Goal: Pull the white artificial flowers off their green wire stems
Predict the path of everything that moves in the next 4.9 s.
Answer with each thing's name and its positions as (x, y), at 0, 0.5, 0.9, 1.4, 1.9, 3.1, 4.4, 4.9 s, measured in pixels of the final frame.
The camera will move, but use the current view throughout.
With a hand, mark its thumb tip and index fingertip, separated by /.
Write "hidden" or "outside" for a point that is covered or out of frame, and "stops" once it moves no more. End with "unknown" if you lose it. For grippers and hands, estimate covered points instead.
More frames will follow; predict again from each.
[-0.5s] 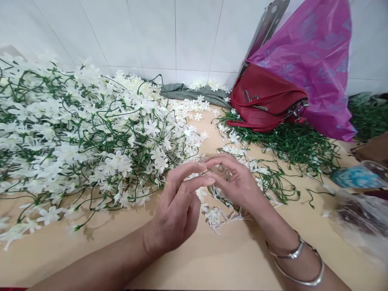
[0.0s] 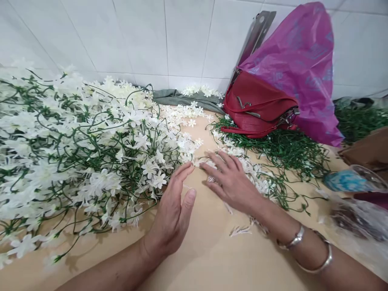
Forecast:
small white artificial flower: hidden hidden hidden hidden hidden (202, 166) (219, 157) (221, 154)
green wire stem: hidden hidden hidden (210, 177) (203, 186) (207, 204) (217, 203) (216, 194)
bunch of loose white flower pieces: (246, 182) (251, 195) stops
left hand: (191, 188)/(196, 168) (211, 208)/(222, 193) (205, 171)/(206, 157) (202, 167)/(204, 170) (214, 181)/(213, 186) (199, 164)/(201, 167) (211, 180)/(217, 174) (211, 179)/(213, 182)
right hand: (205, 182)/(199, 165) (225, 164)/(218, 164) (225, 159)/(228, 156) (222, 163)/(226, 165) (216, 162)/(214, 166) (213, 158)/(215, 158) (222, 157)/(224, 159) (223, 154)/(227, 156)

